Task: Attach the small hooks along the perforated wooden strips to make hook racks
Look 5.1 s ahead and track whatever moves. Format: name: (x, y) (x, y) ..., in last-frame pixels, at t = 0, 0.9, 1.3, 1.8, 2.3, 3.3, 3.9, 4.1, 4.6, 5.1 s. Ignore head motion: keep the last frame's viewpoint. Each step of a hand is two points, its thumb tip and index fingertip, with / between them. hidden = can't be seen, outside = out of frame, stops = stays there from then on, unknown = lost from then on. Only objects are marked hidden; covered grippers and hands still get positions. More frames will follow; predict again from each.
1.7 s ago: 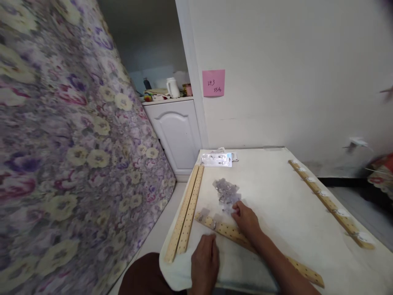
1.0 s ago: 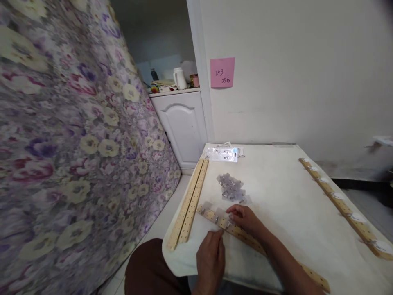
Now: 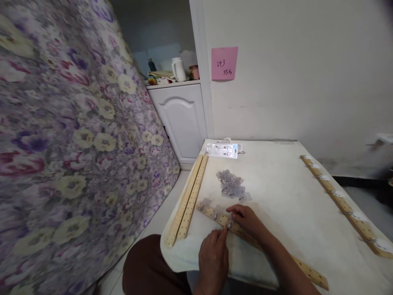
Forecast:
right hand: (235, 216)/(226, 211) (234, 215)/(227, 211) (235, 216)/(227, 211) (235, 216)/(228, 211) (235, 216)/(228, 212) (231, 222)/(228, 212) (234, 214)/(231, 211) (239, 215)/(236, 213) (243, 213)/(241, 212) (234, 221)/(235, 212)

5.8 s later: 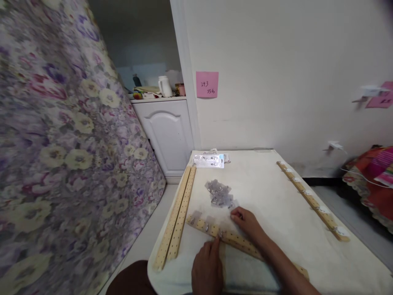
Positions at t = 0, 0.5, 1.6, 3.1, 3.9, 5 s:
small clear adhesive hook: (233, 205) (233, 206) (240, 236) (240, 237) (239, 239) (240, 236)
left hand: (211, 260)/(218, 239) (212, 259)/(217, 241) (232, 268)/(237, 250) (230, 270)/(238, 248) (229, 270)/(238, 248) (226, 266)/(235, 246)
right hand: (232, 215)/(231, 216) (239, 207)/(238, 206) (240, 228)/(234, 229) (241, 230)/(235, 230) (239, 237)/(236, 231) (236, 205)/(230, 200)

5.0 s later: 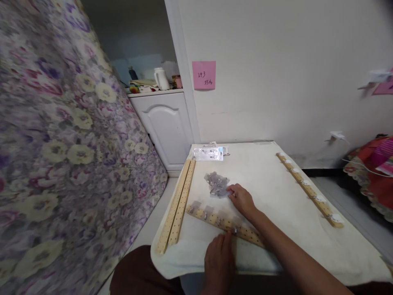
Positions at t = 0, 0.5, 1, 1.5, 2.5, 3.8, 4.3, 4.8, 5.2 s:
small clear adhesive hook: (226, 193) (235, 198) (248, 239) (257, 251) (253, 230) stops
left hand: (223, 251)/(231, 233) (226, 249)/(231, 240) (238, 233)/(244, 245) (254, 249)/(254, 259) (242, 262)/(251, 242) (243, 261)/(252, 242) (244, 260)/(252, 241) (243, 258)/(253, 241) (251, 243)/(255, 242)
right hand: (233, 196)/(227, 192) (242, 198)/(241, 199) (261, 241)/(257, 245) (262, 246)/(258, 243) (256, 223)/(252, 224) (257, 223)/(252, 224) (255, 226)/(253, 224) stops

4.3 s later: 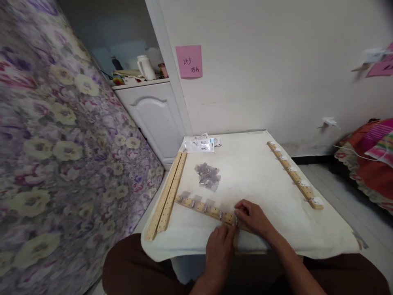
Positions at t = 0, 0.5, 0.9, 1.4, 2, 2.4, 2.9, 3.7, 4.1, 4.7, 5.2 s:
small clear adhesive hook: hidden hidden hidden hidden hidden hidden (213, 178) (239, 215) (250, 229) (257, 223) (257, 222)
left hand: (227, 243)/(235, 226) (226, 241)/(236, 226) (234, 228)/(238, 227) (234, 227)/(237, 228) (234, 227)/(236, 230) (231, 229)/(235, 228) (230, 234)/(232, 238) (229, 218)/(228, 208) (248, 233)/(247, 228) (247, 248)/(256, 235) (249, 246)/(257, 232)
right hand: (238, 212)/(237, 211) (238, 214)/(236, 209) (239, 212)/(236, 209) (237, 215)/(237, 209) (237, 216)/(236, 209) (240, 201)/(238, 201) (216, 178)/(216, 180) (245, 207)/(247, 211) (253, 221)/(252, 219) (256, 216)/(254, 216) (257, 215)/(255, 216)

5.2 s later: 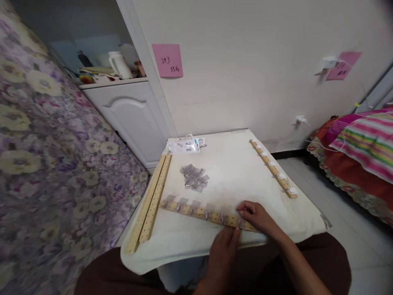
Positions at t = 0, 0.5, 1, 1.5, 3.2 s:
small clear adhesive hook: (241, 220) (241, 220) (240, 219) (241, 219) (270, 183)
right hand: (241, 213)/(239, 213) (241, 213)/(239, 213) (241, 212)/(240, 213) (240, 216)/(239, 213) (254, 233)/(252, 226)

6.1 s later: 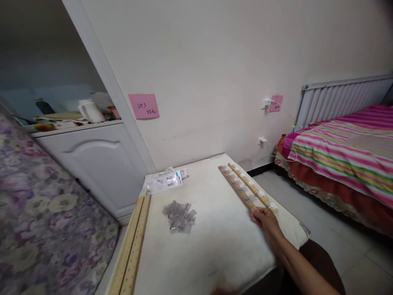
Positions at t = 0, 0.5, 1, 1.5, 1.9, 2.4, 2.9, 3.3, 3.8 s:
bare perforated wooden strip: (138, 242) (138, 242) (138, 242) (138, 242) (129, 267) (136, 261) (143, 260) (161, 275) (206, 262)
right hand: (251, 210)/(254, 210) (255, 213)/(257, 213) (257, 216)/(258, 215) (262, 234)/(263, 227) (237, 249)/(235, 243) (200, 288)/(198, 288) outside/(149, 285) (210, 294)/(197, 280) (247, 249)/(242, 240)

